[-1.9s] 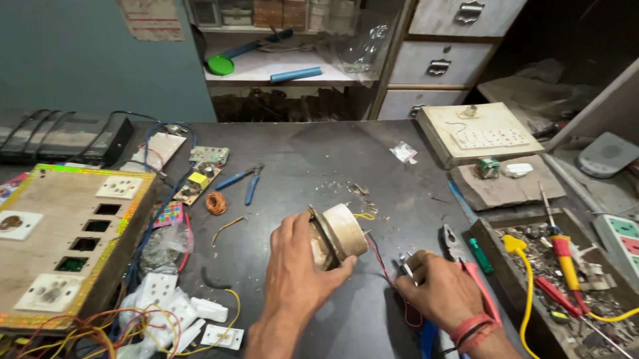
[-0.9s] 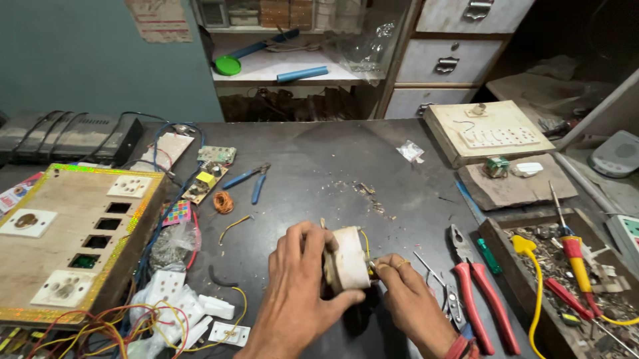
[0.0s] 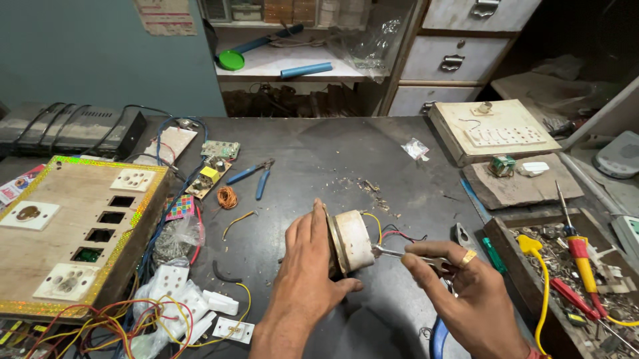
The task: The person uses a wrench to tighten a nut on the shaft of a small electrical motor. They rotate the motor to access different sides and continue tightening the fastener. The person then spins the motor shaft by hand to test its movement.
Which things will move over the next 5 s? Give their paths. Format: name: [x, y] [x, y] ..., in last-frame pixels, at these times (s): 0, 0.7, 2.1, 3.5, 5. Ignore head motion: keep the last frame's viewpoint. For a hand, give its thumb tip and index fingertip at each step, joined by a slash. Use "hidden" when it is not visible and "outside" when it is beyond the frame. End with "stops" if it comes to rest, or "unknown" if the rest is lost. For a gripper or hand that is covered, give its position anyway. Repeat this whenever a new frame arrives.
small cream electric motor: [344, 243] [343, 243] [342, 231] [343, 223] [346, 222]
small steel wrench: [403, 255] [401, 253] [400, 210] [399, 248] [396, 222]
left hand: [359, 292]/[313, 200] [362, 292]/[313, 201] [345, 267]/[323, 209] [355, 251]/[326, 206] [358, 251]/[330, 202]
right hand: [412, 268]/[409, 252] [393, 264]/[391, 244] [385, 225]/[388, 215] [400, 240]/[412, 258] [378, 221]/[379, 235]

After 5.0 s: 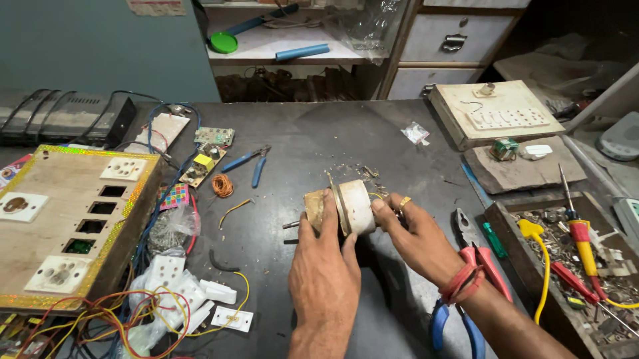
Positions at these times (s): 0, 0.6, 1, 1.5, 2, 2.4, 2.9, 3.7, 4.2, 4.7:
small steel wrench: [393, 208] [390, 206] [417, 197] [393, 193] [390, 190] [374, 177] [368, 178] [371, 183] [378, 183] [372, 179]
right hand: [375, 207]/[376, 222] [375, 202]/[369, 217] [420, 179]/[397, 169] [398, 173]/[400, 157] [387, 186]/[389, 167] [369, 186]/[371, 168] [362, 186]/[366, 173] [359, 194]/[368, 171] [369, 187]/[373, 167] [378, 181]/[379, 190]

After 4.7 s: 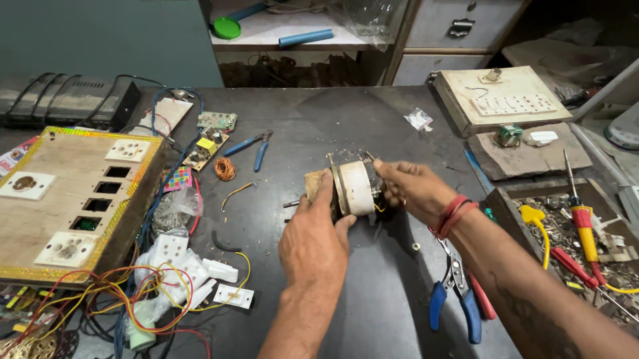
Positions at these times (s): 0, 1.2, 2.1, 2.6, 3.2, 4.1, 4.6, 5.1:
small steel wrench: [373, 163] [369, 162] [387, 169] [368, 167] [366, 171] [379, 199] [387, 214] [384, 220]
left hand: [352, 221]/[325, 169] [349, 221]/[325, 169] [356, 221]/[340, 166] [357, 223]/[320, 175] [355, 223]/[319, 159] [356, 222]/[316, 164] stops
right hand: [379, 164]/[381, 174] [375, 187]/[371, 175] [389, 134]/[381, 150] [361, 128]/[359, 144] [363, 132]/[362, 152] [382, 192]/[382, 209] [395, 215]/[395, 238] [397, 230]/[405, 265]

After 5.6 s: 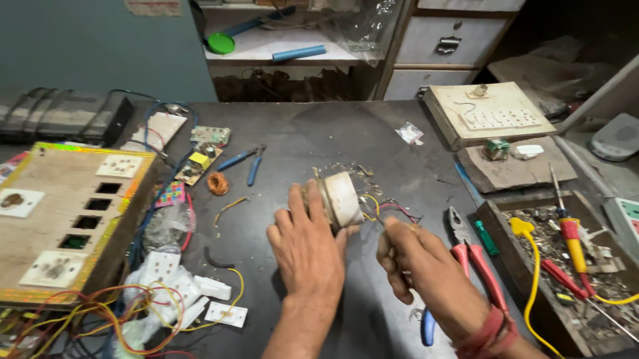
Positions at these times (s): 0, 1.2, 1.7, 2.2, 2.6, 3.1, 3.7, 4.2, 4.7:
small cream electric motor: [332, 202] [345, 216] [340, 211] [313, 222] [322, 219] [334, 220] [325, 213] stops
small steel wrench: [381, 223] [405, 185] [380, 197] [392, 175] [420, 175] [418, 191] [387, 210] [387, 214] [385, 227]
left hand: [352, 233]/[309, 179] [358, 245]/[323, 196] [363, 247]/[314, 193] [333, 251]/[282, 192] [341, 250]/[297, 187] [336, 250]/[327, 187] [328, 245]/[300, 194] [314, 224]/[295, 217] [315, 226]/[296, 216]
right hand: [389, 223]/[386, 260] [411, 205]/[392, 221] [383, 221]/[365, 231] [408, 206]/[386, 212] [428, 195]/[414, 194] [435, 185]/[426, 180] [397, 204]/[395, 196] [394, 210]/[392, 203] [364, 225]/[355, 224]

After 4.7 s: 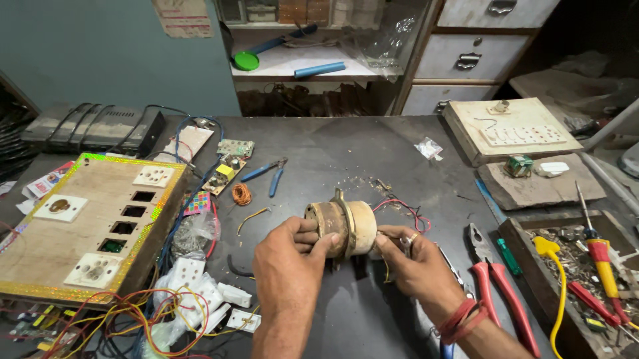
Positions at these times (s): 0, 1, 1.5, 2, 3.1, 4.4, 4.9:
small steel wrench: [402, 241] [390, 239] [429, 235] [408, 229] [388, 229] [374, 256] [362, 231]
left hand: [334, 238]/[316, 228] [333, 236]/[317, 226] [346, 250]/[313, 186] [357, 260]/[329, 204] [348, 254]/[324, 206] [335, 263]/[311, 197] [338, 268]/[314, 198]
right hand: [381, 238]/[372, 237] [382, 225]/[379, 248] [424, 208]/[407, 205] [418, 218]/[423, 205] [391, 209]/[394, 235] [379, 295]/[369, 273] [357, 231]/[349, 231]

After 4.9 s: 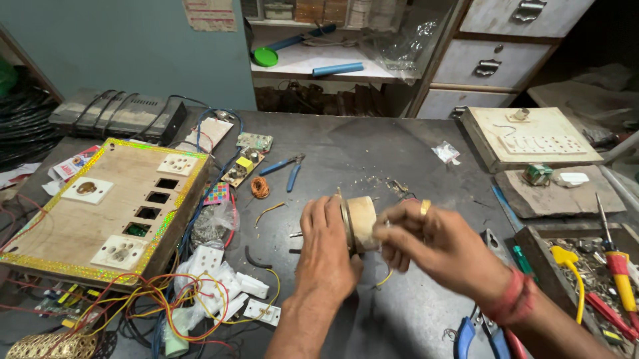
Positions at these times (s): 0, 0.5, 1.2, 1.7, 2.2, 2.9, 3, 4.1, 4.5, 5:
small cream electric motor: [351, 225] [355, 226] [352, 226] [354, 227] [357, 225] [349, 231] [356, 231] [372, 219] [363, 214] [364, 220]
small steel wrench: [386, 229] [389, 202] [386, 220] [391, 238] [409, 232] [419, 292] stops
left hand: [356, 265]/[336, 195] [356, 261]/[338, 195] [355, 260]/[332, 194] [354, 262]/[335, 195] [361, 261]/[340, 194] [305, 239]/[316, 231] [315, 234]/[320, 228] [361, 247]/[336, 182] [382, 234]/[341, 207] [389, 236]/[344, 222]
right hand: [381, 230]/[372, 229] [391, 162]/[388, 186] [385, 199]/[393, 217] [396, 236]/[404, 256] [421, 210]/[423, 238] [388, 257]/[394, 224] [386, 255]/[393, 218] [384, 242]/[411, 211] [409, 227]/[408, 224] [406, 238]/[402, 250]

